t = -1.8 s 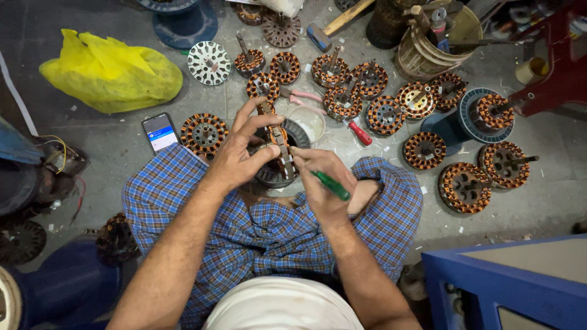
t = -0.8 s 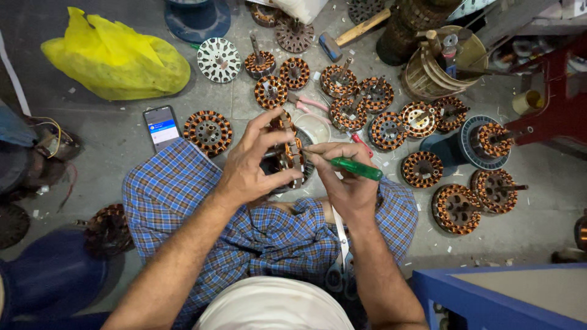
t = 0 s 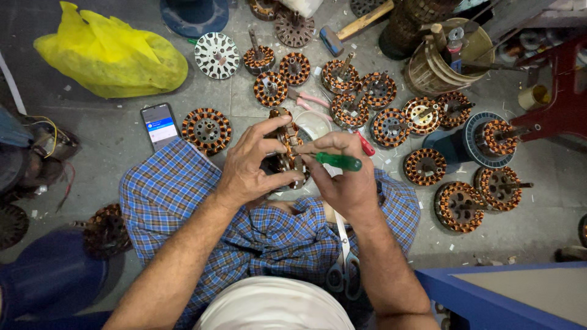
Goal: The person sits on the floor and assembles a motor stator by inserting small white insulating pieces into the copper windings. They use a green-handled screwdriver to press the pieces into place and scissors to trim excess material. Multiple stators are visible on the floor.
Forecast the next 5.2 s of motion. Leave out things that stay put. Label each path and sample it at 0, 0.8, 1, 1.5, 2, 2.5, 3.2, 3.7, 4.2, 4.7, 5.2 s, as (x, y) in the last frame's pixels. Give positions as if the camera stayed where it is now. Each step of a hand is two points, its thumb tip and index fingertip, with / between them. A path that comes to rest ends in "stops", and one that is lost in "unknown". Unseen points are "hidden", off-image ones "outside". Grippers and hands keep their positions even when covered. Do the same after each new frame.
copper-wound motor stator: (288, 147) (289, 147) (288, 147) (288, 148) (288, 149) (287, 149) (262, 160) (264, 160) (271, 152) stops
green-handled screwdriver: (330, 159) (346, 147) (340, 148) (342, 161) (346, 143) (345, 150) (327, 172) hidden hidden hidden hidden
left hand: (301, 180)/(281, 147) (299, 180)/(290, 152) (298, 182)/(289, 151) (301, 183)/(289, 154) (299, 182)/(289, 157) (298, 180)/(288, 155) (255, 201)/(230, 132) (260, 196)/(238, 125) (257, 182)/(256, 110) (237, 169)/(223, 128) (221, 190)/(219, 175)
right hand: (307, 159)/(323, 143) (318, 153)/(336, 135) (313, 153)/(328, 136) (311, 157)/(327, 147) (317, 153)/(335, 135) (317, 154)/(336, 140) (333, 169)/(334, 163) (321, 151)/(313, 154) (320, 156)/(316, 154) (312, 131)/(312, 129) (317, 130)/(315, 130)

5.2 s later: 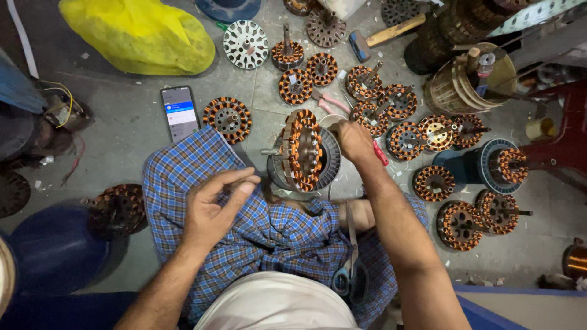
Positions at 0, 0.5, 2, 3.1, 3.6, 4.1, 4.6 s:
blue-handled scissors: (353, 254) (353, 254) (358, 252) (348, 248) (350, 249) (364, 249) (356, 267)
small white insulating piece: hidden hidden (343, 215) (357, 200) (354, 201) (347, 215) (338, 209)
left hand: (250, 186)/(250, 171) (266, 200)/(270, 188) (338, 215)/(342, 207) (355, 201)/(357, 195) (353, 202)/(355, 194) (342, 217)/(346, 208) (332, 210)/(334, 203)
right hand: (336, 131)/(333, 130) (319, 129)/(322, 129) (347, 274)/(358, 259) (326, 289)/(348, 244) (330, 285)/(351, 241) (362, 280)/(359, 245) (341, 216)/(344, 207)

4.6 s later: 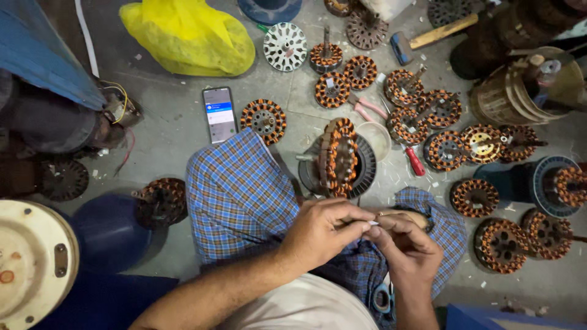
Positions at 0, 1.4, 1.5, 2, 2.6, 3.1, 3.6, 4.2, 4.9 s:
small white insulating piece: (372, 224) (360, 218) (359, 219) (365, 220) (359, 219) (355, 222) (352, 208) (350, 207) (357, 185)
left hand: (368, 225)/(370, 218) (353, 222)/(354, 213) (354, 222)/(354, 214) (359, 228)/(357, 218) (355, 227)/(356, 219) (349, 226)/(351, 218) (344, 214)/(348, 204) (338, 217)/(345, 204) (343, 205)/(357, 130)
right hand: (375, 230)/(378, 221) (363, 224)/(370, 212) (365, 225)/(370, 214) (368, 223)/(372, 208) (365, 228)/(369, 218) (359, 231)/(360, 219) (354, 219)/(358, 201) (349, 218)/(350, 200) (360, 196)/(366, 186)

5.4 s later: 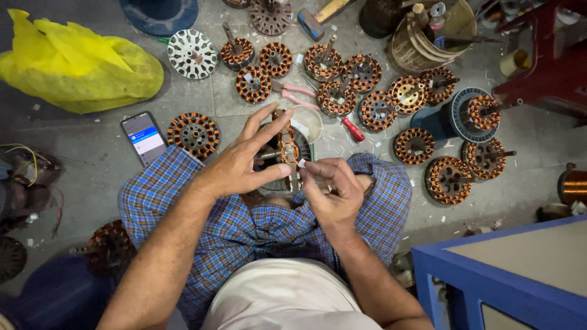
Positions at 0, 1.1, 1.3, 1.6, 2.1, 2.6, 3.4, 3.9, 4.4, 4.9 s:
green-handled screwdriver: hidden hidden hidden hidden hidden hidden hidden (341, 143) (341, 190) (323, 201)
left hand: (288, 174)/(290, 113) (289, 175)/(294, 117) (289, 176)/(295, 116) (291, 174)/(295, 115) (291, 172)/(293, 115) (285, 172)/(294, 117) (285, 176)/(291, 115) (299, 185)/(288, 112) stops
right hand: (304, 174)/(309, 166) (309, 172)/(310, 165) (310, 172)/(307, 163) (308, 169)/(305, 158) (308, 168)/(308, 160) (301, 166)/(305, 160) (310, 167)/(316, 161) (330, 149)/(341, 139) (322, 186)/(339, 177) (305, 187)/(315, 185)

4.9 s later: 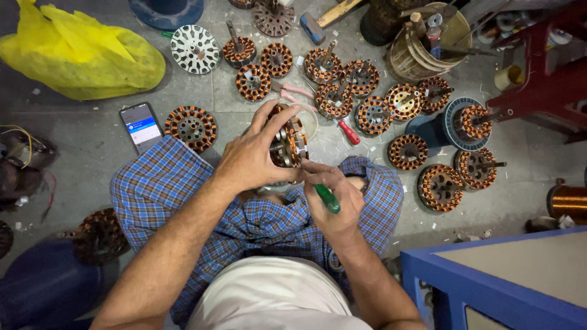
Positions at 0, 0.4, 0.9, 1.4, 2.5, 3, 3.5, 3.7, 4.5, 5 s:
green-handled screwdriver: (322, 192) (350, 186) (338, 180) (321, 162) (338, 178) (355, 169) (327, 175) (331, 169) (308, 161) (358, 152)
left hand: (298, 179)/(295, 107) (295, 188)/(293, 121) (295, 189)/(299, 122) (298, 163)/(307, 120) (299, 154)/(304, 122) (289, 148)/(302, 118) (286, 148)/(302, 120) (286, 148)/(301, 119) (296, 165)/(302, 121) (291, 160)/(298, 125)
right hand: (305, 177)/(315, 175) (330, 181)/(350, 174) (318, 177)/(336, 168) (310, 163)/(319, 150) (316, 171)/(331, 168) (328, 167)/(353, 154) (311, 167)/(323, 160) (310, 165)/(326, 157) (301, 158)/(305, 146) (336, 154)/(353, 141)

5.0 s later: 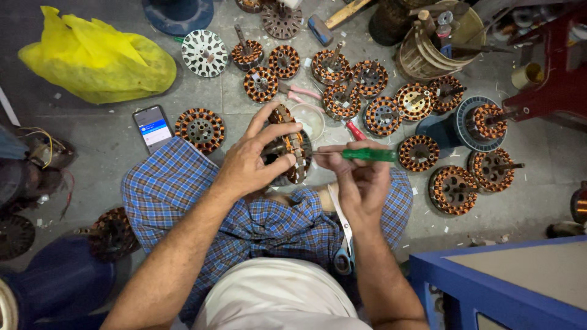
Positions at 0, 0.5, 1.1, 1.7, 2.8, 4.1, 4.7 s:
green-handled screwdriver: (358, 154) (344, 174) (330, 195) (350, 181) (346, 176) (345, 158) (324, 150)
left hand: (291, 162)/(297, 127) (289, 159)/(295, 127) (291, 157)/(296, 127) (288, 158)/(293, 129) (285, 157)/(291, 130) (296, 178)/(274, 137) (294, 183)/(283, 149)
right hand: (336, 157)/(352, 144) (317, 167)/(340, 158) (308, 169)/(324, 174) (319, 165)/(341, 166) (315, 163)/(336, 162) (313, 158)/(336, 148) (299, 153)/(311, 141)

